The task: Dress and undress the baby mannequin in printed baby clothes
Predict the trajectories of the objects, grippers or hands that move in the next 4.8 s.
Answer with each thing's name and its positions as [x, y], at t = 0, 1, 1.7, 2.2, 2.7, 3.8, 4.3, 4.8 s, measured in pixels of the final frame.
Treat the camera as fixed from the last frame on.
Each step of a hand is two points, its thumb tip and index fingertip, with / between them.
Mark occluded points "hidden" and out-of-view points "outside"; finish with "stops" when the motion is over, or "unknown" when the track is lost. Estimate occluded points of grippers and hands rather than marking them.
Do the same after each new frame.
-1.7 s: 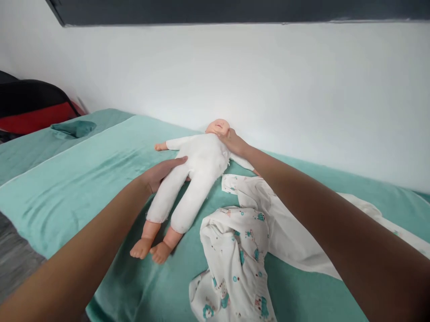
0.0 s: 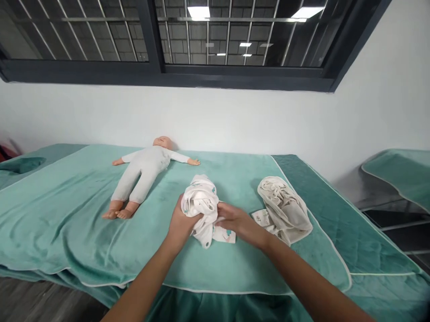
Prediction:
cream baby garment: [275, 195] [275, 195] [275, 195] [275, 195] [277, 193] [217, 196] [204, 196] [198, 195]
cream baby garment with olive print: [289, 219] [289, 219] [289, 219] [289, 219] [284, 221] [309, 214] [266, 223] [287, 213]
right hand: [220, 219]/[210, 202] [231, 211]/[231, 202] [229, 217]/[227, 211] [253, 231]/[249, 221] [275, 216]/[271, 212] [338, 173]/[329, 173] [271, 228]/[263, 215] [293, 212]/[289, 205]

